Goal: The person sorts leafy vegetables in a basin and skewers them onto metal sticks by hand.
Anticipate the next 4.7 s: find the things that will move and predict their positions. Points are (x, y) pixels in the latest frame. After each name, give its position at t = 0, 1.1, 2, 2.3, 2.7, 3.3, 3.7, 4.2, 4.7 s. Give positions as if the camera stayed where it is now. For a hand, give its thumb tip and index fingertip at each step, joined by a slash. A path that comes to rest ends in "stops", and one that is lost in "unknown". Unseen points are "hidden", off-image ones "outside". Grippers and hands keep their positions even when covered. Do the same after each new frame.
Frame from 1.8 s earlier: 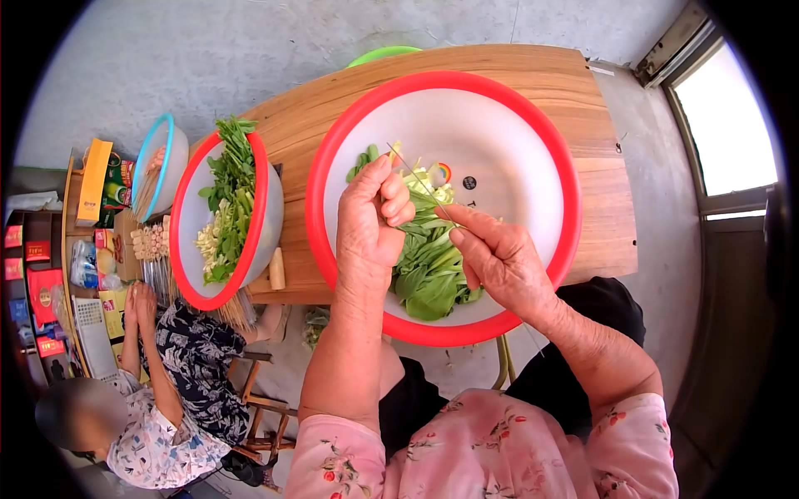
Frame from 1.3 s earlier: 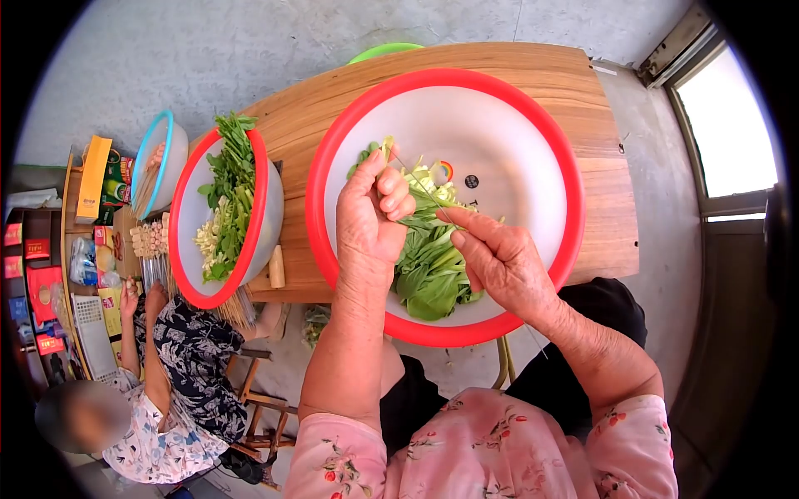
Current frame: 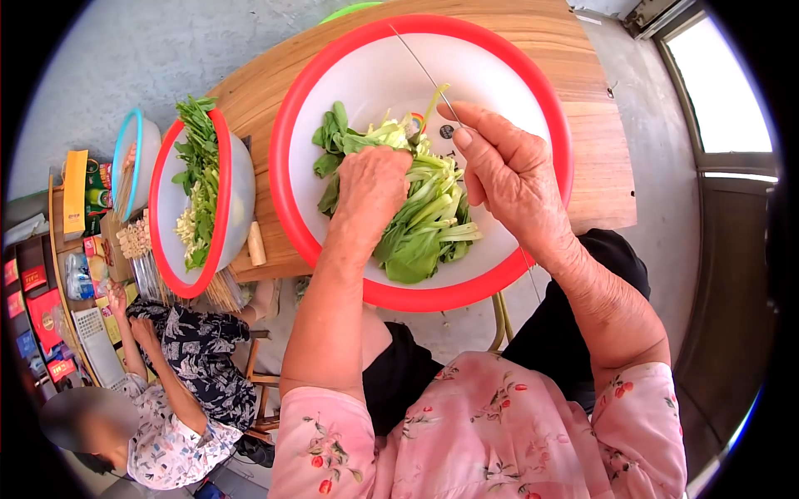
thin metal skewer: (452, 112) (409, 146) (409, 146) (405, 147) (405, 148) (407, 145) (409, 144) (409, 142) (415, 131)
left hand: (401, 177)/(400, 170) (360, 124)/(360, 114) (352, 109)/(365, 110) (351, 110)/(361, 111) (349, 108)/(361, 107) (356, 108)/(364, 106) (360, 110)/(369, 105) (355, 111)/(365, 104) (355, 109)/(361, 105)
right hand: (461, 136)/(445, 121) (433, 172)/(419, 160) (432, 168)/(418, 165) (433, 180)/(424, 175) (430, 172)/(419, 164) (435, 170)/(422, 157) (433, 172)/(423, 154) (436, 173)/(426, 153) (441, 168)/(434, 143)

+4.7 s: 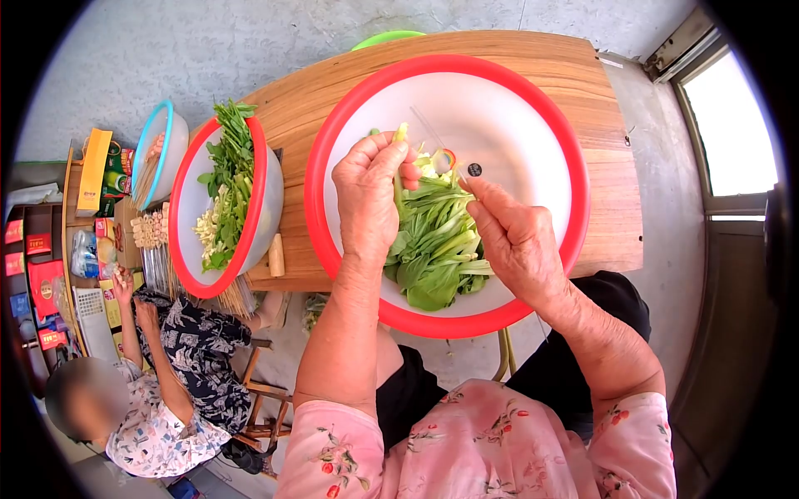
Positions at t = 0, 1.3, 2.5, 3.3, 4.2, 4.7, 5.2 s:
thin metal skewer: (456, 171) (451, 183) (504, 136) (453, 173) (458, 177) (464, 169) (495, 141)
leafy green stalk: (398, 178) (405, 164) (484, 147) hidden hidden hidden (487, 156)
leafy green stalk: hidden hidden hidden (390, 154) (392, 141) (437, 146) (496, 112)
left hand: (401, 142)/(406, 138) (406, 146)/(407, 139) (444, 204)/(449, 187) (394, 135)/(399, 124) (390, 137)/(394, 123) (431, 158)/(427, 138) (425, 179)/(425, 170)
right hand: (475, 207)/(471, 184) (473, 212)/(462, 194) (511, 163)/(504, 151) (479, 196)/(467, 183) (480, 203)/(469, 193) (483, 193)/(475, 187) (506, 172)/(496, 168)

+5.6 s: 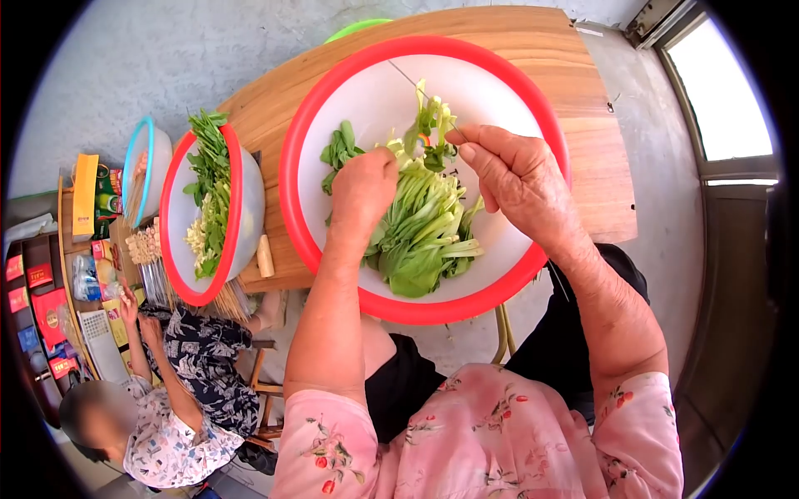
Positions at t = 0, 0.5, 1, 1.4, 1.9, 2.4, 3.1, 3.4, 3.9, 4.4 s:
thin metal skewer: (448, 126) (421, 166) (422, 166) (424, 162) (460, 117) (450, 132) (423, 166) (422, 168) (422, 164) (446, 130)
leafy green stalk: hidden (362, 144) (365, 138) (383, 139) (418, 110) (417, 124) hidden hidden hidden hidden
leafy green stalk: hidden hidden hidden hidden hidden hidden (358, 124) (364, 124) (390, 148) (404, 111)
left hand: (390, 169)/(388, 163) (360, 134)/(363, 132) (363, 134)/(365, 131) (375, 140)/(372, 131) (346, 137)/(344, 128) (368, 144)/(368, 140) (360, 125)/(358, 124) (363, 126)/(361, 124) (377, 137)/(384, 138) (407, 172)/(393, 179)
right hand: (468, 151)/(457, 145) (444, 187)/(439, 180) (440, 184)/(434, 175) (445, 184)/(439, 177) (473, 141)/(460, 134) (466, 151)/(453, 143) (443, 185)/(439, 180) (438, 183)/(431, 173) (442, 184)/(437, 177) (457, 155)/(447, 149)

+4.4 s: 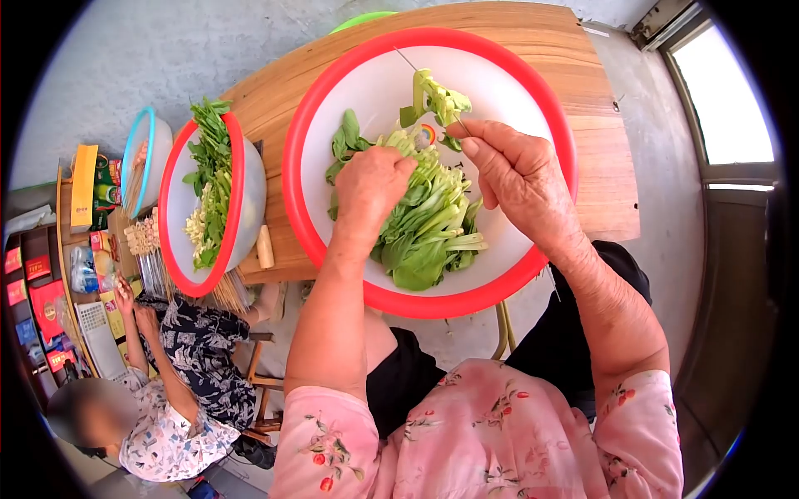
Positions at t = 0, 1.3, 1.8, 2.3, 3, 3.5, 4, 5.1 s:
thin metal skewer: (458, 121) (432, 160) (435, 154) (457, 119) (436, 155) (431, 157) (428, 161) (448, 132)
leafy green stalk: hidden (372, 126) (399, 127) (419, 93) hidden hidden hidden hidden
leafy green stalk: hidden hidden hidden hidden (376, 130) (372, 128) (372, 128) (410, 105)
left hand: (413, 163)/(399, 170) (374, 122)/(376, 119) (399, 133)/(397, 122) (411, 160)/(419, 148) (375, 114)/(378, 113) (368, 112)/(375, 110) (369, 115)/(368, 106) (376, 153)/(368, 149)
right hand: (469, 146)/(458, 140) (449, 175)/(440, 168) (452, 176)/(446, 169) (472, 143)/(464, 138) (456, 174)/(450, 167) (451, 176)/(445, 169) (447, 179)/(442, 172) (461, 149)/(452, 141)

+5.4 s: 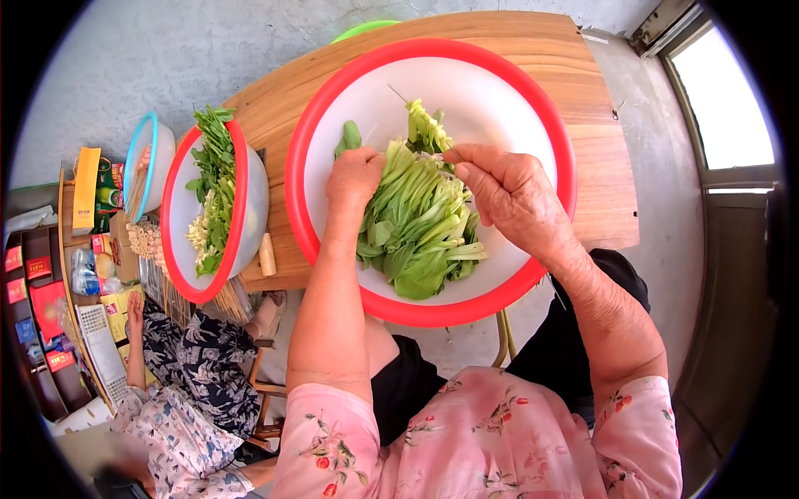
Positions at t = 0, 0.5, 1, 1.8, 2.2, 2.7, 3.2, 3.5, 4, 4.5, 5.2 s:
thin metal skewer: (448, 150) (444, 153) (433, 170) (434, 171) (434, 172) (434, 172) (435, 167) (442, 150) (473, 122) (472, 124) (445, 160)
leafy green stalk: hidden (364, 135) (368, 148) (370, 149) (371, 149) (372, 150) (393, 138) (389, 125) hidden hidden hidden
left hand: (379, 157)/(379, 158) (364, 142)/(365, 138) (359, 123)/(370, 123) (361, 124)/(374, 126) (364, 124)/(374, 126) (367, 124)/(376, 126) (392, 134)/(390, 124) (371, 119)/(366, 103) (402, 173)/(394, 166) (397, 174)/(395, 170) (381, 128)/(379, 127)
right hand: (463, 166)/(453, 155) (462, 170)/(454, 162) (448, 186)/(441, 176) (450, 188)/(442, 178) (452, 192)/(448, 183) (450, 189)/(442, 178) (451, 182)/(441, 173) (459, 169)/(446, 158) (482, 146)/(471, 138) (483, 149)/(472, 143) (460, 176)/(451, 170)

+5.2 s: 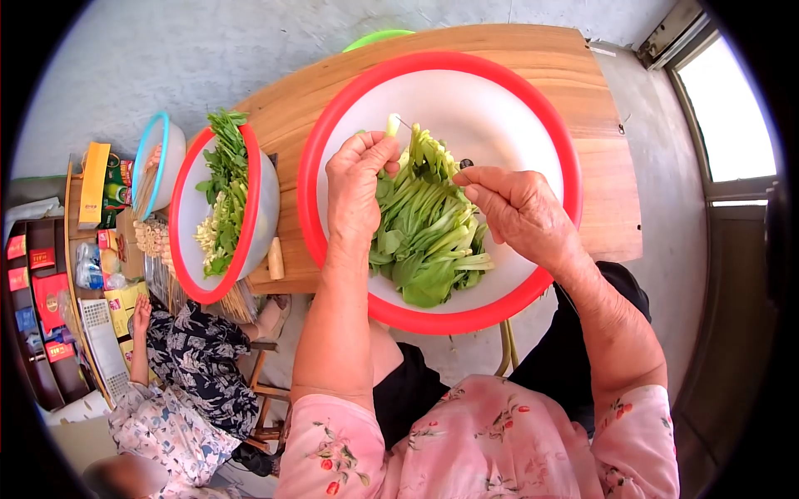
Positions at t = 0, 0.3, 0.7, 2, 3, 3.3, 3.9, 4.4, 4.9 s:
thin metal skewer: (456, 172) (453, 174) (449, 176) (470, 152) (454, 177) (450, 182) (449, 182) (461, 158) (468, 152)
leafy green stalk: (390, 143) (374, 139) (382, 150) (430, 126) hidden hidden hidden hidden hidden
leafy green stalk: hidden hidden hidden hidden (386, 170) (388, 169) (387, 150) (410, 136) (416, 136)
left hand: (394, 138)/(393, 138) (379, 135)/(387, 134) (376, 132)/(400, 138) (416, 183)/(408, 180) (390, 146)/(391, 143) (391, 143)/(392, 141) (388, 141)/(388, 135) (391, 135)/(391, 124) (399, 174)/(392, 176)
right hand: (470, 189)/(461, 182) (468, 190)/(459, 183) (467, 193)/(455, 182) (484, 173)/(476, 165) (469, 193)/(461, 183) (467, 201)/(462, 195) (466, 200)/(461, 193) (473, 182)/(467, 176) (482, 172)/(474, 165)

